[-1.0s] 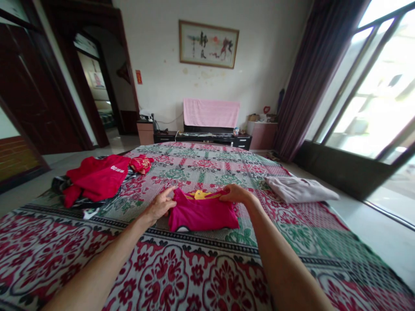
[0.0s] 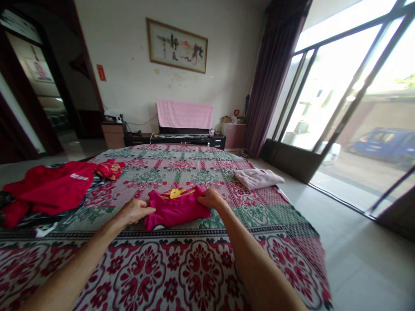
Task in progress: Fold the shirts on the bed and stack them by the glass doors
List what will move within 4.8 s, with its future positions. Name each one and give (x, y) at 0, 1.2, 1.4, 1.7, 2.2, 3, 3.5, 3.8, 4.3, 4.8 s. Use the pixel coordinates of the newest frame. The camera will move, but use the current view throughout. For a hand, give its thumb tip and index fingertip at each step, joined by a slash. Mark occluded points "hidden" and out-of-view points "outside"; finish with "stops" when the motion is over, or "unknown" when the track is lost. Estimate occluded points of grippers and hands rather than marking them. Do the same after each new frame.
magenta shirt with yellow collar: (177, 209) (235, 186) (248, 178) (260, 170) (260, 176) stops
red T-shirt with white lettering: (60, 186) (60, 186) (60, 186) (60, 186) (60, 186) (55, 184) (61, 185) (106, 192) (135, 196) (135, 197)
left hand: (157, 210)/(146, 215) (224, 180)/(224, 177) (239, 175)/(238, 170) (252, 173)/(247, 164) (201, 196)/(205, 192) (56, 197)/(45, 183) (108, 190)/(111, 192) (157, 193)/(160, 196) (144, 196)/(143, 194) (117, 201)/(117, 199)
right hand: (200, 199)/(202, 202) (251, 180)/(248, 173) (265, 173)/(263, 164) (276, 165)/(278, 157) (233, 182)/(227, 178) (182, 196)/(177, 197) (182, 194)/(177, 194) (184, 189)/(180, 185) (172, 195)/(170, 190) (167, 218)/(162, 205)

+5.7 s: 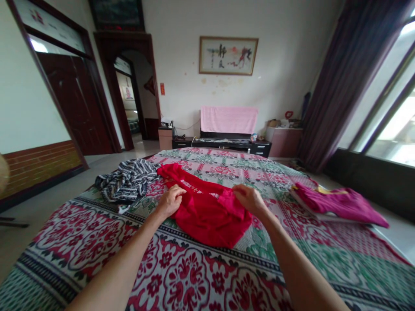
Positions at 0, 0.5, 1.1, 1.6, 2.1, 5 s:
red T-shirt with white lettering: (209, 209) (208, 205) (223, 208) (221, 205) (211, 207) (210, 195)
left hand: (180, 196)/(187, 193) (176, 199)/(184, 193) (196, 201)/(198, 202) (178, 203)/(180, 203) (155, 191)/(155, 190) (154, 189)/(155, 184)
right hand: (237, 193)/(232, 192) (216, 229)/(208, 227) (273, 203)/(265, 205) (253, 208)/(256, 213) (250, 202)/(249, 202) (271, 189)/(272, 191)

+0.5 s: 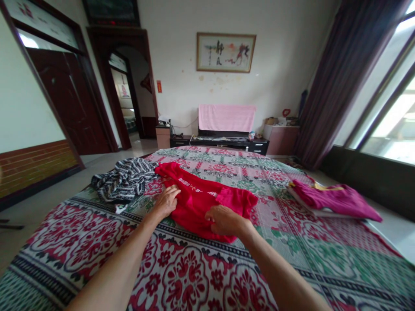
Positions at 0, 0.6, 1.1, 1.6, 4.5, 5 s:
red T-shirt with white lettering: (206, 203) (221, 207) (218, 203) (208, 205) (207, 193) (208, 196)
left hand: (174, 198)/(182, 192) (194, 199)/(196, 200) (176, 202)/(179, 202) (152, 191)/(153, 190) (152, 188)/(153, 183) (155, 189)/(155, 187)
right hand: (214, 227)/(206, 225) (271, 200)/(262, 203) (251, 206)/(253, 210) (248, 200)/(247, 199) (268, 186)/(270, 188) (254, 194)/(252, 192)

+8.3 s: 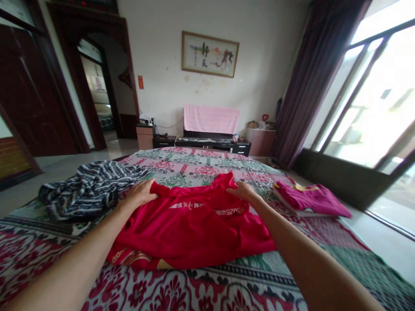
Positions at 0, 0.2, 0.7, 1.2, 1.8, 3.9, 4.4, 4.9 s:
red T-shirt with white lettering: (195, 226) (193, 227) (196, 231) (202, 181) (196, 185) (202, 191) stops
left hand: (156, 194)/(156, 179) (156, 195)/(158, 191) (153, 204)/(155, 205) (174, 170)/(168, 156) (150, 199)/(140, 185) (121, 198)/(125, 196) (129, 195)/(133, 190) (229, 224)/(233, 214)
right hand: (228, 189)/(234, 189) (229, 193)/(231, 188) (246, 204)/(245, 205) (234, 166)/(239, 156) (239, 211)/(248, 194) (270, 219)/(259, 208) (278, 221)/(273, 222) unknown

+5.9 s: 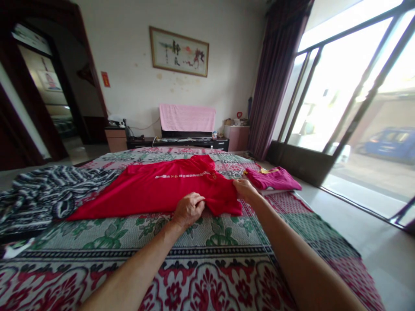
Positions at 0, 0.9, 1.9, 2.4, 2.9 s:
left hand: (203, 201)/(208, 202) (200, 209)/(200, 212) (164, 193)/(162, 189) stops
right hand: (231, 182)/(230, 188) (228, 209)/(228, 205) unknown

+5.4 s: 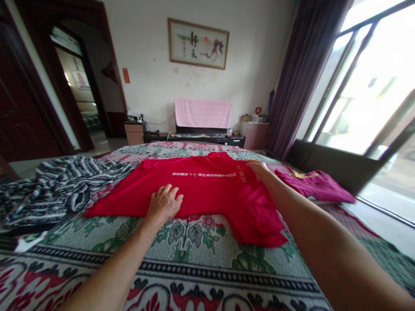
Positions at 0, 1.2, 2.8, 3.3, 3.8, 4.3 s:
red T-shirt with white lettering: (196, 187) (193, 189) (194, 182) (195, 179) (195, 177) (192, 176)
left hand: (181, 196)/(178, 189) (126, 210)/(127, 206) (94, 193)/(108, 189) unknown
right hand: (247, 164)/(245, 163) (254, 234)/(255, 229) (274, 190)/(263, 187) unknown

